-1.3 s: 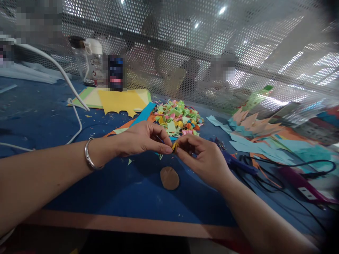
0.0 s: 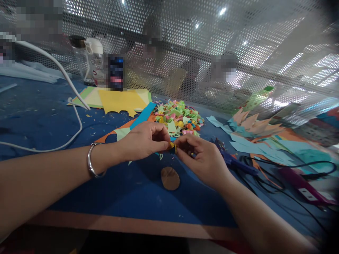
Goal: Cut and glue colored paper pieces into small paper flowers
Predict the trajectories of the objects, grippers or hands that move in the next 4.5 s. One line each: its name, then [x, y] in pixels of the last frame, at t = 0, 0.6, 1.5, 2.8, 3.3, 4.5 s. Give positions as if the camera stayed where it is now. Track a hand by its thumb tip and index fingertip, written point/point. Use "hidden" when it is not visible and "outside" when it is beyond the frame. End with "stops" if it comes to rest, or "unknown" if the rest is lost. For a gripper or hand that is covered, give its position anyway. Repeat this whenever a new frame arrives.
small yellow and blue paper flower: [173, 148] [169, 153] [167, 160] [171, 151] stops
left hand: [172, 147]/[168, 145] [172, 152]/[167, 145] [172, 153]/[169, 150] [172, 152]/[171, 138] [165, 149]/[169, 148] [168, 155]/[170, 150]
right hand: [178, 150]/[175, 151] [173, 155]/[170, 154] [170, 164]/[166, 160] [173, 157]/[170, 153] [175, 155]/[173, 154] [176, 154]/[173, 152]

